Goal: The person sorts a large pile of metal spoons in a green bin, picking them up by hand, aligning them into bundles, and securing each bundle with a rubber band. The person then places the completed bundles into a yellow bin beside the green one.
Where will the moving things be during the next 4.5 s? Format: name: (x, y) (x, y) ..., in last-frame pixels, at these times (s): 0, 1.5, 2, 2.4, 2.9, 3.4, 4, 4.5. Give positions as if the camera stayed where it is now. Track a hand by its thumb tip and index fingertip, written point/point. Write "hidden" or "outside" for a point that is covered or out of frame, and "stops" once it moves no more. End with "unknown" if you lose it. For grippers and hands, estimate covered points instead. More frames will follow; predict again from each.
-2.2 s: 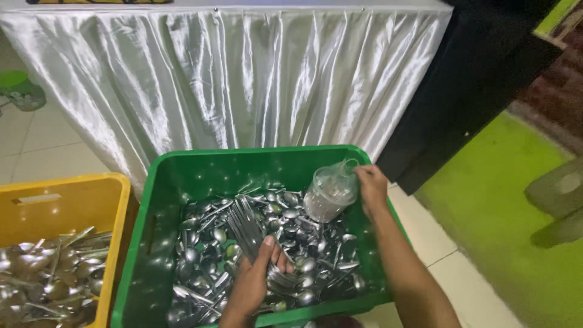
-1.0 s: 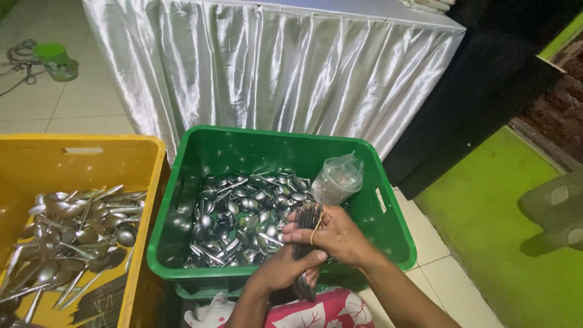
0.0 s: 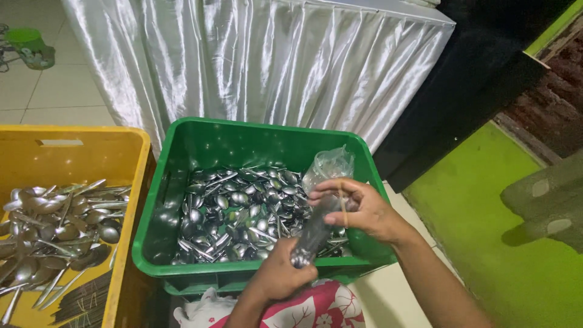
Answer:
bundle of metal spoons: (315, 231) (272, 213) (269, 216) (264, 213) (299, 239) (259, 213) (290, 222) (303, 249)
yellow rubber band: (343, 202) (313, 221) (293, 228) (309, 229) (303, 229) (292, 244) (303, 216) (305, 237)
left hand: (312, 272)/(306, 269) (280, 257)/(280, 246) (278, 262)/(277, 251) (268, 256)/(264, 234) (294, 277)/(293, 270) (265, 257)/(267, 245) (291, 267)/(292, 256) (295, 282)/(291, 279)
right hand: (326, 224)/(315, 192) (311, 226)/(322, 168) (334, 214)/(338, 226) (396, 218)/(395, 227) (306, 225)/(298, 181) (347, 260)/(350, 273) (334, 195)/(336, 172) (306, 219)/(294, 204)

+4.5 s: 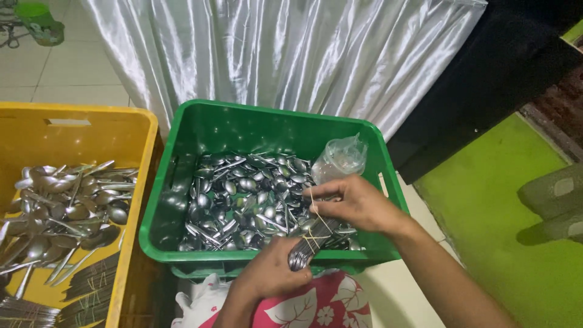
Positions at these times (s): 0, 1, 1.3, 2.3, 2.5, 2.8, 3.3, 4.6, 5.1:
bundle of metal spoons: (312, 240) (301, 248) (309, 235) (309, 246) (311, 248) (310, 246) (299, 289) (34, 305) (77, 327)
yellow rubber band: (315, 228) (309, 249) (321, 230) (314, 226) (313, 228) (311, 238) (297, 287) hidden hidden
left hand: (303, 273)/(298, 270) (292, 229)/(306, 251) (304, 230)/(313, 248) (317, 240)/(317, 254) (319, 239)/(319, 257) (319, 243)/(314, 261) (291, 310)/(272, 315) (42, 309)/(32, 307) outside/(75, 312)
right hand: (317, 209)/(304, 194) (346, 259)/(361, 277) (350, 229)/(345, 204) (320, 223)/(314, 206) (321, 221)/(314, 210) (324, 224)/(318, 222) (316, 294)/(306, 291) unknown

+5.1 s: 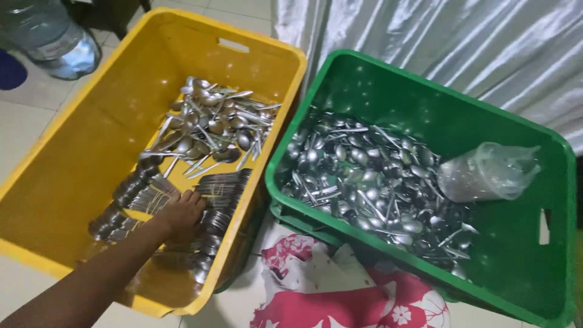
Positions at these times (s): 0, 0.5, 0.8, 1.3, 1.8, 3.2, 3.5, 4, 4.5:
left hand: (199, 221)/(199, 207) (194, 211)/(195, 202) (267, 130)/(272, 117) (400, 188)/(398, 177) (389, 163)/(379, 158) (378, 158)/(371, 155) (377, 159)/(371, 156) (375, 157)/(368, 155) (368, 161)/(361, 156)

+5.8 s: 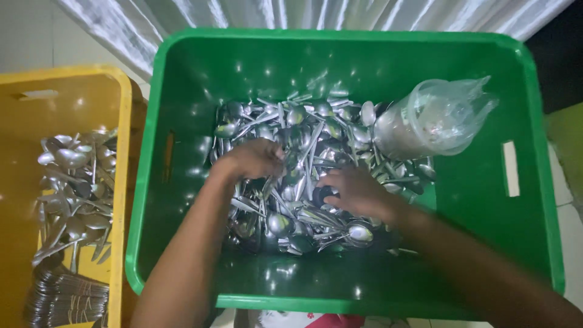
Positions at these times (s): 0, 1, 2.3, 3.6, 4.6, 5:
small stack of metal spoons: hidden (346, 159) (343, 152) (336, 158) (361, 122) (375, 124)
metal spoon: hidden (257, 189) (198, 147) hidden hidden hidden
metal spoon: hidden hidden hidden hidden (351, 133) (356, 145)
left hand: (279, 172)/(280, 162) (262, 207)/(258, 198) (147, 143)/(158, 122) (322, 218)/(315, 222) (352, 158)/(351, 156) (357, 165)/(360, 158)
right hand: (327, 199)/(321, 189) (361, 128)/(360, 125) (330, 154)/(326, 152) (327, 160)/(323, 151) (380, 100)/(369, 90) (353, 116)/(365, 94)

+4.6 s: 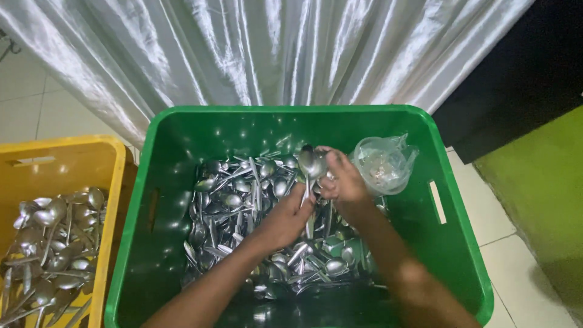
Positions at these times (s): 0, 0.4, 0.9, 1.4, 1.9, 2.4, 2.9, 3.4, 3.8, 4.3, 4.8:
small stack of metal spoons: (317, 173) (327, 174) (350, 181) (330, 182) (335, 177) (336, 181) (348, 180) (333, 180) (354, 180) (302, 195) (333, 185)
metal spoon: (309, 182) (313, 192) (301, 168) (309, 176) (313, 180) (314, 186) (306, 172) hidden hidden hidden hidden
left hand: (311, 203)/(312, 202) (315, 208)/(318, 203) (290, 182)/(305, 188) (308, 189)/(308, 191) (314, 196)/(308, 197) (315, 199)/(310, 200) (308, 184)/(306, 188) (300, 199)/(302, 197) (265, 212)/(263, 215) (287, 187)/(282, 200) (250, 216)/(246, 216)
right hand: (328, 155)/(320, 148) (307, 168)/(317, 151) (346, 157)/(347, 146) (330, 159)/(330, 150) (328, 155)/(326, 154) (323, 155)/(322, 153) (343, 160)/(351, 150) (336, 159)/(338, 152) (341, 161)/(347, 152) (297, 196)/(287, 180) (323, 179)/(314, 176)

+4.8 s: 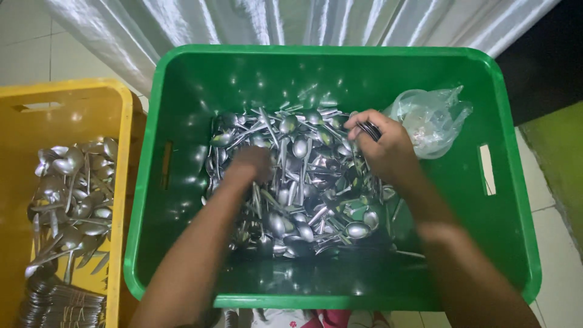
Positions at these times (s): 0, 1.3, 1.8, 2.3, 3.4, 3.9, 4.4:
small stack of metal spoons: (368, 138) (384, 135) (376, 137) (373, 132) (387, 137) (384, 127) (400, 132)
metal spoon: hidden (303, 95) (348, 119) (352, 123) hidden hidden hidden
left hand: (268, 169)/(263, 168) (273, 95)/(275, 87) (327, 138)/(333, 104) (318, 143)/(336, 141) (307, 140)/(311, 128) (318, 118)/(316, 111) (314, 198)/(312, 185)
right hand: (356, 131)/(346, 126) (395, 106)/(396, 91) (379, 95)/(382, 94) (390, 97)/(391, 85) (374, 109)/(379, 101) (397, 90)/(403, 82) (461, 79)/(433, 88)

